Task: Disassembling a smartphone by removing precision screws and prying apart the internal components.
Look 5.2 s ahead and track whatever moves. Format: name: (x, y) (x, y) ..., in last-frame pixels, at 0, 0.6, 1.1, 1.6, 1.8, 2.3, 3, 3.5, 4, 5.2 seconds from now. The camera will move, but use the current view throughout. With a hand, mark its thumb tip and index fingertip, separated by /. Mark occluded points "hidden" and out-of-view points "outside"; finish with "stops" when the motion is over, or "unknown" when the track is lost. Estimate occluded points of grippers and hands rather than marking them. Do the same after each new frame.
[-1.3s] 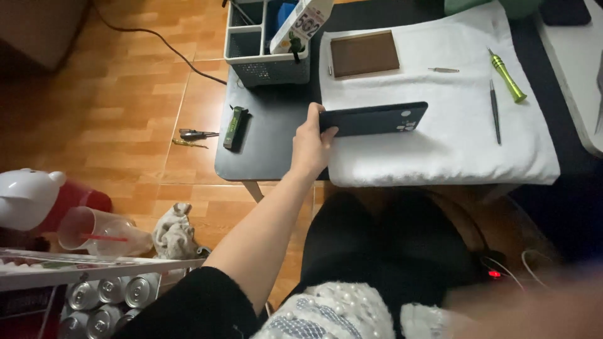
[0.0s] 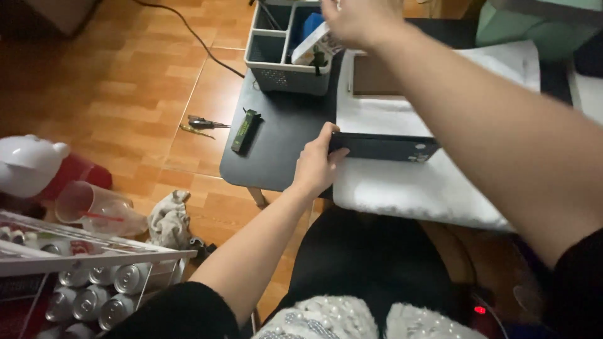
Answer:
black serrated knife: hidden hidden (404, 13) (391, 162) (390, 167) (391, 144) (392, 137) (391, 140) (394, 139) (464, 141)
left hand: (345, 151)/(338, 138) (345, 150)/(340, 139) (346, 150)/(340, 135) (350, 151)/(344, 143) stops
right hand: (327, 8)/(334, 16) outside/(335, 5) (438, 15)/outside (425, 172)/(427, 167) (419, 177)/(418, 167) (422, 142)/(409, 144) (438, 128)/(418, 134) (439, 130)/(419, 137) (440, 132)/(422, 137) (515, 143)/(496, 145)

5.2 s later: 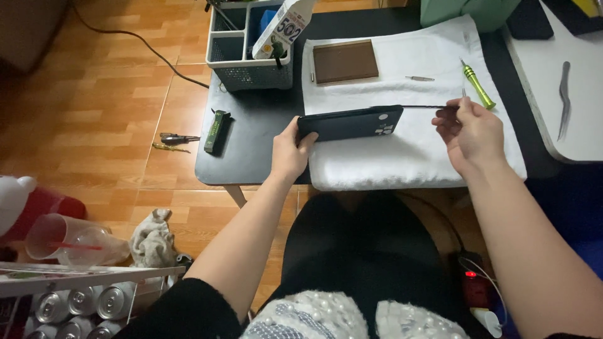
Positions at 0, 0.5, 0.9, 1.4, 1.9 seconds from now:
black serrated knife: (420, 106) (445, 111) (449, 118) (440, 127) (422, 115)
left hand: (314, 134)/(313, 128) (314, 135)/(313, 129) (314, 130)/(312, 122) (317, 132)/(304, 136) (337, 130)/(331, 109)
right hand: (464, 99)/(449, 105) (487, 107)/(470, 111) (488, 119)/(474, 121) (478, 127)/(462, 135) (428, 135)/(421, 135)

